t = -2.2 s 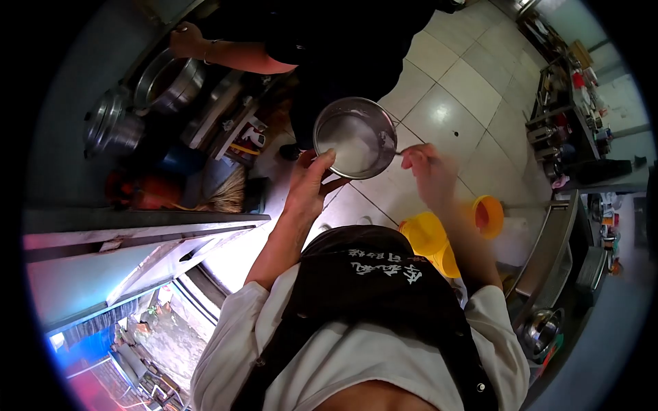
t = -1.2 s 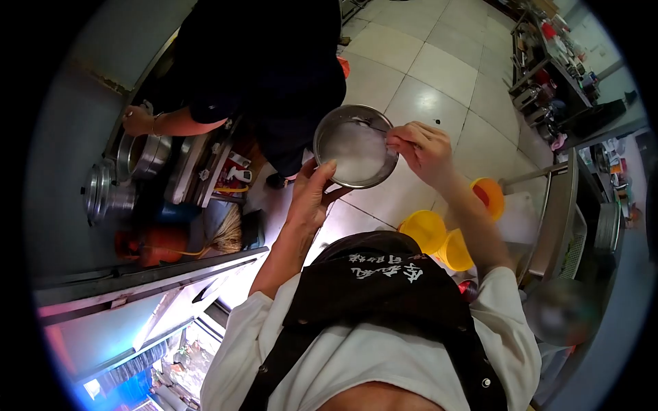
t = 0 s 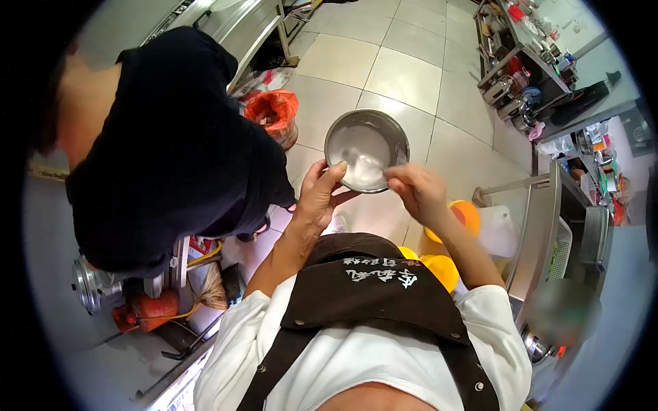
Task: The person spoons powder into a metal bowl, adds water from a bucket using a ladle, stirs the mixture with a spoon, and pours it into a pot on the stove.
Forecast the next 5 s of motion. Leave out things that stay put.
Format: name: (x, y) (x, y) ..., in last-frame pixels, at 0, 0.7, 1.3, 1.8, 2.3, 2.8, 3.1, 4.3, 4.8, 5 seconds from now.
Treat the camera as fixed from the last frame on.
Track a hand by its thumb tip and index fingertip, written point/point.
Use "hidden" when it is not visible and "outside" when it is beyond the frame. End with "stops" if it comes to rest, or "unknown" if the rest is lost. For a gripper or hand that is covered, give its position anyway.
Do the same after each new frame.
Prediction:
small stainless steel bowl: (367, 151) (346, 61) (363, 15) (342, 5) outside outside outside (268, 2) (257, 2) (255, 3)
metal spoon: (382, 171) (375, 59) (373, 12) (357, 1) outside outside outside outside outside outside
left hand: (342, 164)/(342, 158) (329, 67)/(328, 74) (352, 18)/(346, 28) (333, 6)/(329, 18) outside/(300, 4) outside/(280, 0) outside (273, 2)/(268, 12) (263, 2)/(258, 12) (260, 4)/(254, 14)
right hand: (391, 178)/(394, 173) (381, 56)/(383, 57) (390, 4)/(388, 9) outside outside outside outside outside outside outside

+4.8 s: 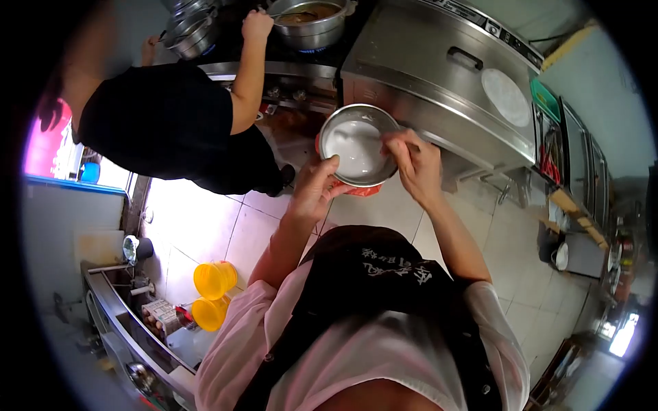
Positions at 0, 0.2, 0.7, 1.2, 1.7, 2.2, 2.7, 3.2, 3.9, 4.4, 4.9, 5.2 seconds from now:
small stainless steel bowl: (360, 145) (360, 141) (361, 141) (351, 135) (337, 125) (341, 105) (359, 71) (377, 56) (373, 39) (363, 33) stops
metal spoon: (389, 142) (402, 133) (394, 126) (379, 123) (362, 120) (352, 104) (380, 77) (414, 58) (387, 34) (379, 20) (378, 20) (371, 28)
left hand: (335, 159)/(341, 151) (333, 154)/(337, 145) (334, 151)/(338, 142) (325, 145)/(330, 137) (312, 134)/(317, 127) (316, 113)/(319, 108) (338, 76)/(341, 76) (360, 61)/(361, 62) (354, 41)/(355, 43) (344, 36)/(343, 41) stops
right hand: (393, 139)/(391, 143) (413, 133)/(412, 136) (399, 129)/(402, 128) (384, 120)/(382, 122) (363, 113)/(362, 116) (365, 98)/(364, 102) (393, 66)/(389, 74) (418, 50)/(416, 55) (397, 31)/(393, 35) (389, 20)/(387, 23) (389, 16)/(387, 21) (383, 23)/(380, 29)

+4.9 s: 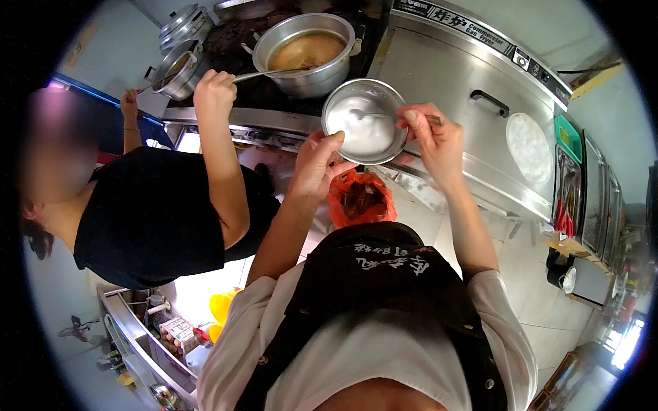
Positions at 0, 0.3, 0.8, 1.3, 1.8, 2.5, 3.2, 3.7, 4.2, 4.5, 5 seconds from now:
small stainless steel bowl: (365, 121) (364, 121) (361, 120) (358, 117) (355, 85) outside (404, 121) (399, 120) (397, 116) (405, 113) (415, 120)
metal spoon: (391, 116) (381, 129) (376, 129) (370, 123) (401, 104) (539, 227) (433, 111) (416, 130) (408, 132) (439, 123) (455, 128)
left hand: (338, 134)/(340, 128) (340, 134)/(341, 127) (336, 132)/(336, 125) (333, 129)/(333, 123) (323, 97)/(332, 98) (303, 0)/(312, 20) (374, 129)/(378, 130) (379, 128)/(379, 130) (375, 126)/(377, 125) (384, 119)/(383, 122) (395, 124)/(391, 126)
right hand: (407, 113)/(403, 115) (398, 124)/(392, 128) (393, 122)/(387, 125) (389, 129)/(387, 126) (428, 131)/(427, 124) (539, 199)/(530, 190) (454, 117)/(449, 116) (421, 125)/(415, 127) (422, 128)/(417, 129) (451, 119)/(447, 121) (461, 125)/(460, 126)

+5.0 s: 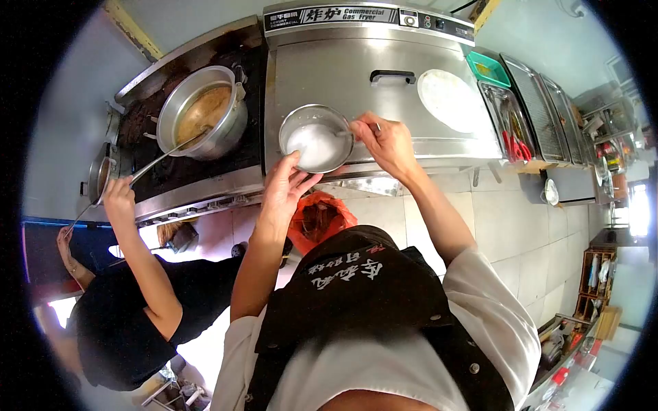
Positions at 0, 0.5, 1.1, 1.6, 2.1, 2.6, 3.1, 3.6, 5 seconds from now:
small stainless steel bowl: (316, 139) (321, 138) (315, 147) (301, 150) (282, 139) (273, 139) (265, 133) (266, 134) (268, 172)
metal spoon: (352, 130) (354, 133) (342, 157) (325, 159) (314, 132) (321, 134) (307, 128) (314, 118) (309, 156)
left hand: (296, 153)/(297, 154) (302, 155)/(302, 154) (297, 164)/(300, 161) (281, 165)/(287, 164) (256, 156)/(263, 155) (243, 155)/(251, 152) (231, 149)/(243, 147) (224, 147)/(234, 144) (230, 168)/(256, 173)
right hand: (355, 125)/(356, 125) (360, 125)/(361, 126) (350, 139)/(348, 149) (331, 142)/(331, 152) (318, 115)/(317, 120) (314, 116)/(320, 127) (308, 107)/(309, 115) (331, 96)/(324, 107) (321, 202)/(308, 195)

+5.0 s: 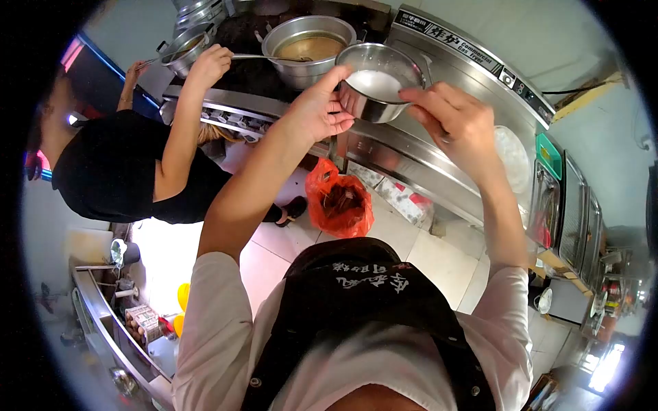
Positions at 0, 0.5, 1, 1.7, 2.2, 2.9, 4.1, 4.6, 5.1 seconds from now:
small stainless steel bowl: (378, 82) (342, 84) outside hidden hidden hidden hidden hidden outside
metal spoon: (428, 74) (399, 88) (479, 1) hidden hidden hidden hidden hidden hidden
left hand: (349, 66)/(350, 95) (288, 78)/(324, 101) (285, 140)/(300, 148) (284, 144)/(294, 141) (224, 146)/outside (314, 204)/(165, 24) (328, 185)/(323, 178) (314, 178)/(316, 151) (237, 126)/(263, 72)
right hand: (414, 111)/(411, 98) (376, 117)/(380, 111) (430, 1)/outside unknown

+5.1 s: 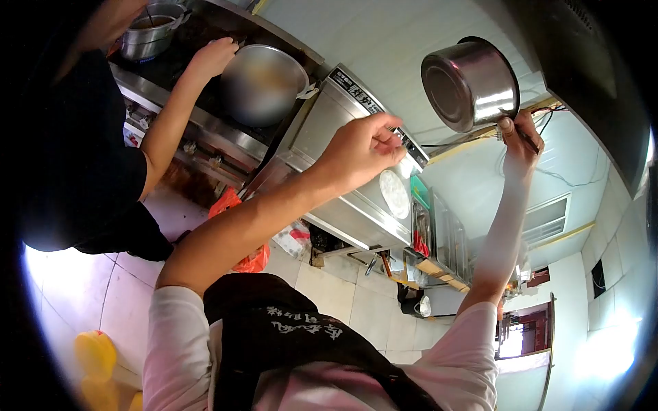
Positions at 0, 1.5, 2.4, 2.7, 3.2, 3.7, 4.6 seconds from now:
small stainless steel bowl: (470, 84) (343, 179) (334, 187) (333, 190) (333, 194) (333, 199) (328, 198)
metal spoon: (524, 136) (386, 199) (359, 201) (349, 198) (354, 215) (355, 216) (360, 208)
left hand: (404, 155)/(400, 127) (326, 184)/(318, 168) (320, 194)/(310, 179) (321, 196)/(311, 182) (322, 200)/(313, 189) (319, 205)/(312, 194) (314, 202)/(304, 189)
right hand: (497, 118)/(506, 127) (391, 248)/(377, 221) (368, 206)/(359, 208) (365, 200)/(350, 203) (372, 209)/(351, 213) (377, 214)/(355, 217) (381, 208)/(361, 212)

